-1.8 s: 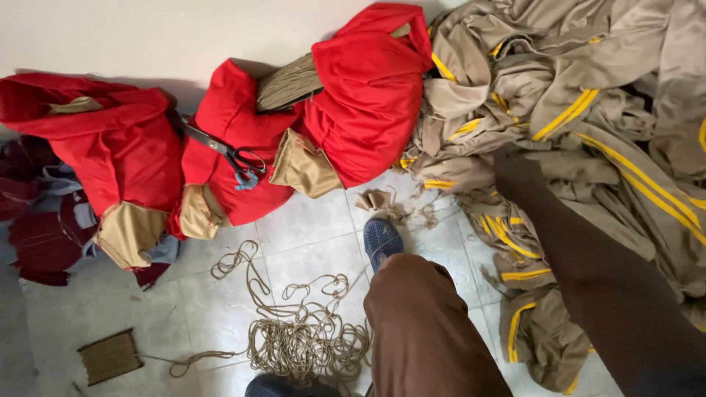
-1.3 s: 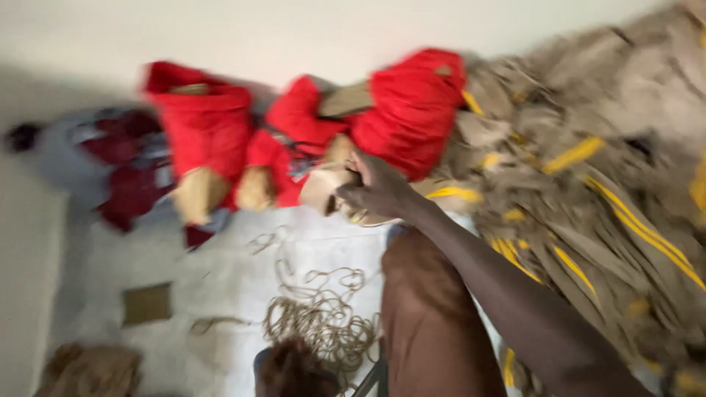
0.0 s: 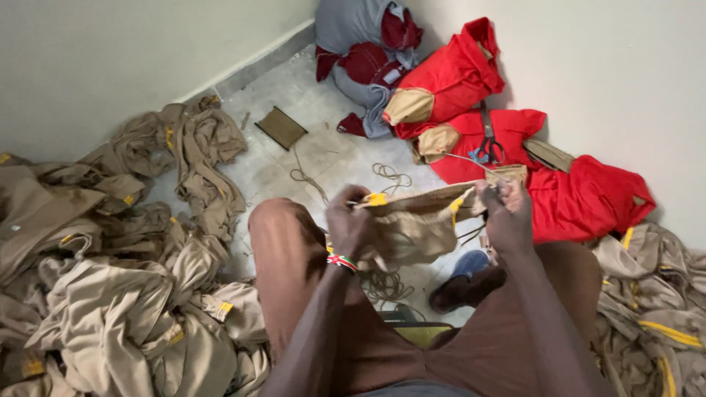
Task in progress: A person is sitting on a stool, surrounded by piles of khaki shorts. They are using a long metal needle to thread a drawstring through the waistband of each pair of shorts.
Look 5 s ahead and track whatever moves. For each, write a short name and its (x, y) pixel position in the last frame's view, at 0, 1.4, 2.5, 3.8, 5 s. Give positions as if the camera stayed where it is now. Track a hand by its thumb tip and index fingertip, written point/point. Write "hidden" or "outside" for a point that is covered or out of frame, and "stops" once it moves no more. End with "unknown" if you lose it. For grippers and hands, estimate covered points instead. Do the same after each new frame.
khaki shorts with yellow stripes: (415, 226) (449, 220) (444, 248) (432, 233) (439, 254)
long metal needle: (470, 162) (534, 168) hidden (448, 213) hidden
khaki drawstring cord: (382, 285) (377, 280) (362, 226) (357, 222) (355, 222)
left hand: (365, 202)/(370, 195) (401, 221)/(419, 199) (443, 261)/(434, 198) (415, 241)/(439, 209) (430, 229)/(431, 221)
right hand: (475, 182)/(495, 191) (528, 188)/(548, 200) (461, 223)/(468, 220) (478, 205)/(472, 226) (455, 212)/(451, 221)

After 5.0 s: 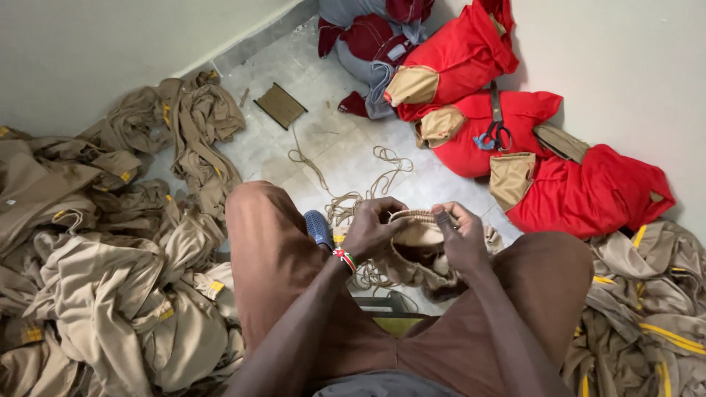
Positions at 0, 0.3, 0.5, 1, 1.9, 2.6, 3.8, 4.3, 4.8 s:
khaki shorts with yellow stripes: (417, 249) (409, 259) (410, 249) (413, 265) (409, 261) (411, 248) (418, 245) (405, 235) (410, 248)
left hand: (410, 223)/(411, 214) (397, 237)/(410, 210) (394, 219)/(399, 213) (428, 236)/(416, 244) (413, 231)/(417, 227) (413, 232)/(416, 230) (419, 222)/(408, 237) (407, 216)/(406, 230) (410, 224)/(416, 220)
right hand: (436, 206)/(431, 216) (409, 232)/(412, 221) (450, 221)/(456, 228) (444, 202)/(423, 231) (404, 229)/(408, 218) (413, 231)/(419, 216) (445, 204)/(438, 225) (405, 221)/(415, 213) (415, 218)/(414, 215)

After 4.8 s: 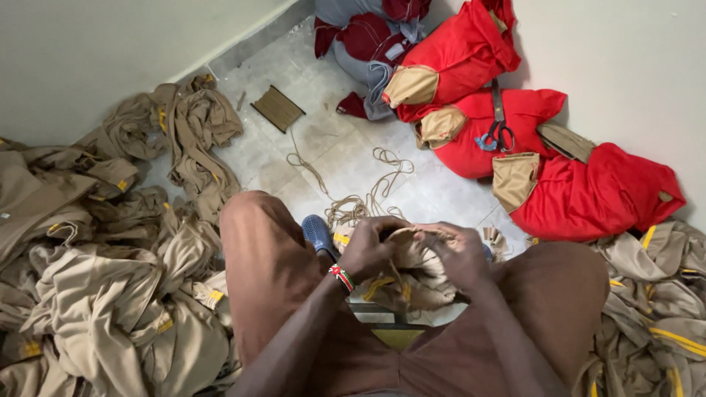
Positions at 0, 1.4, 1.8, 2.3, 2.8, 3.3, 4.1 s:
khaki shorts with yellow stripes: (410, 265) (414, 272) (420, 250) (417, 252) (401, 267) (411, 269) (405, 260)
left hand: (410, 240)/(416, 235) (419, 254)/(411, 261) (399, 224)/(392, 241) (419, 232)/(399, 258) (414, 231)/(420, 226) (413, 245)/(415, 240) (380, 235)/(394, 233)
right hand: (415, 232)/(414, 230) (457, 214)/(415, 237) (482, 224)/(479, 224) (457, 224)/(472, 209) (408, 243)/(409, 214) (401, 248)/(406, 230) (434, 237)/(436, 235)

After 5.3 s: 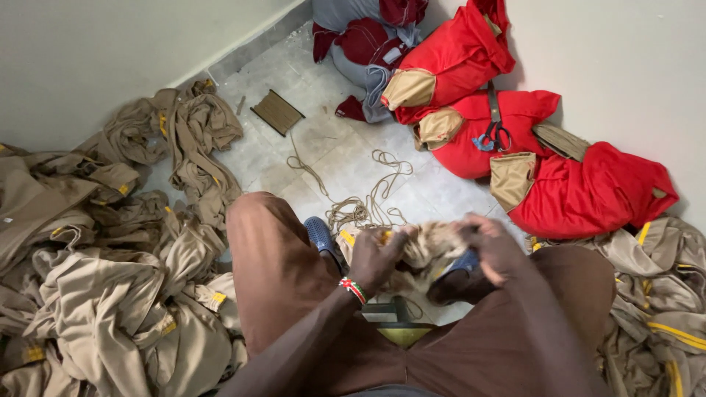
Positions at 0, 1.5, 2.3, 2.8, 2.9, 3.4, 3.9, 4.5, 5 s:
khaki shorts with yellow stripes: (415, 251) (417, 257) (418, 261) (429, 261) (429, 260) (426, 258) (421, 252) (400, 252) (410, 234)
long metal needle: hidden hidden hidden hidden hidden hidden hidden (394, 185) (434, 193)
left hand: (411, 231)/(400, 254) (411, 232)/(420, 220) (415, 241)/(411, 227) (425, 244)/(427, 245) (430, 239)/(432, 236) (420, 231)/(422, 232) (426, 224)/(424, 218) (389, 183)/(399, 200) (415, 211)/(413, 207)
right hand: (454, 228)/(458, 233) (415, 221)/(419, 214) (417, 233)/(423, 223) (454, 227)/(463, 236) (457, 226)/(467, 236) (449, 225)/(460, 234) (434, 212)/(443, 222) (413, 198)/(408, 206) (454, 181)/(423, 179)

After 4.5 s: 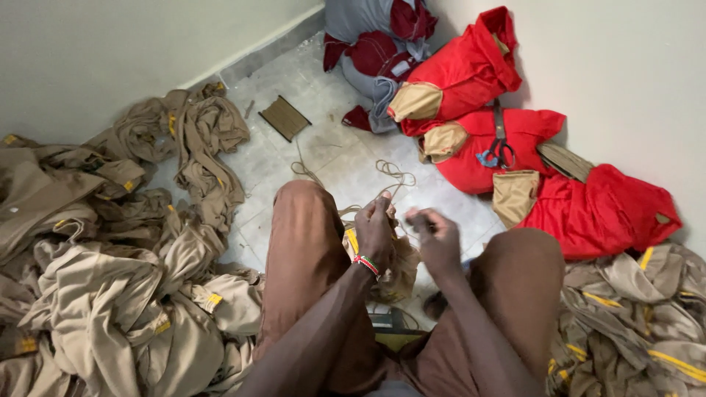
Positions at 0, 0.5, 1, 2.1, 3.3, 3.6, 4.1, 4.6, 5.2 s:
khaki shorts with yellow stripes: (395, 262) (405, 247) (389, 247) (400, 260) (426, 249) (403, 258) (384, 234) (413, 230) (407, 213)
long metal needle: (393, 195) (433, 205) (466, 213) (422, 206) (513, 217) (508, 215) (501, 212) (495, 210) hidden
khaki drawstring cord: (355, 212) (352, 216) (360, 209) (349, 218) (377, 219) (346, 222) (375, 281) (374, 258) (363, 192)
left hand: (389, 194)/(398, 211) (412, 223)/(411, 218) (384, 221)/(383, 236) (388, 236)/(410, 217) (368, 202)/(370, 202) (408, 243)/(404, 229) (338, 188)/(339, 188) (398, 175)/(401, 186) (414, 157)/(413, 176)
right hand: (411, 209)/(406, 217) (453, 195)/(422, 191) (498, 196)/(497, 204) (426, 251)/(435, 240) (486, 229)/(503, 231) (434, 237)/(444, 246) (451, 249)/(463, 252) (468, 223)/(480, 231) (493, 150)/(512, 136)

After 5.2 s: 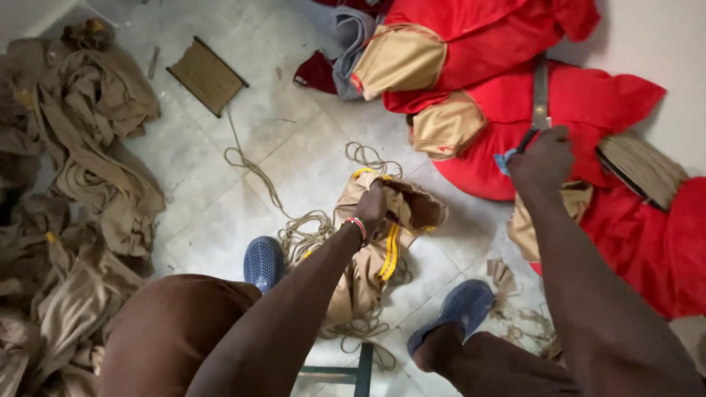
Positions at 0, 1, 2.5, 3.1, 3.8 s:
khaki shorts with yellow stripes: (384, 237) (356, 233) stops
khaki drawstring cord: (309, 237) (270, 275) (289, 250) (289, 244) (287, 252)
scissors with blue-wrapped handle: (538, 124) (353, 345) (540, 127) (531, 125) (531, 125)
left hand: (386, 182)/(388, 200) (290, 285)/(301, 285) (324, 300)/(321, 315) (332, 303)/(332, 311) (331, 312)/(320, 328)
right hand: (518, 157)/(553, 139) (344, 355)/(371, 362) (520, 156)/(541, 150) (363, 265)/(363, 253) (372, 248)/(373, 247)

